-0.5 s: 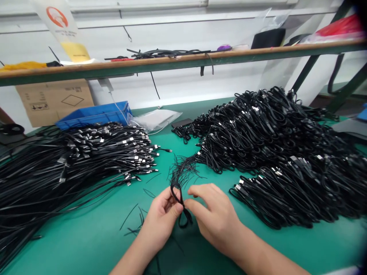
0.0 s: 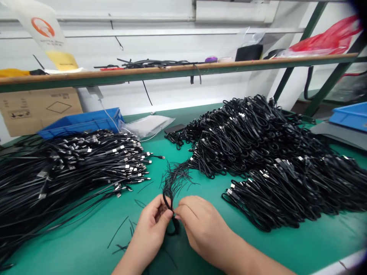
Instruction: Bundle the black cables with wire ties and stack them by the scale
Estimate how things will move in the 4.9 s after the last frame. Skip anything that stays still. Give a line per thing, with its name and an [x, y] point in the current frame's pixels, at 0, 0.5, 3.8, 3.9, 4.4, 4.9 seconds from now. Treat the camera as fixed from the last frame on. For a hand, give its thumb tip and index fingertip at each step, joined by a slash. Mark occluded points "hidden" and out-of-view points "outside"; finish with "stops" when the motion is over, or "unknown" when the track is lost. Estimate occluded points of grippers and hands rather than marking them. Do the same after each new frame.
coiled black cable: [171, 212] [175, 222] hidden hidden hidden hidden
black USB cable: hidden hidden [124, 188] [135, 190] [160, 196] [160, 198]
thin black wire tie: hidden hidden [179, 166] [173, 171] [165, 187] [155, 182]
left hand: [174, 207]/[172, 211] [178, 217]/[176, 216] [132, 184]/[137, 189] [142, 187]/[146, 192] [167, 196]/[165, 199] [167, 196]/[165, 195]
right hand: [182, 217]/[177, 225] [176, 225]/[169, 205] [188, 179]/[188, 184] [180, 181]/[179, 183] [168, 206]/[171, 203] [162, 212]/[164, 209]

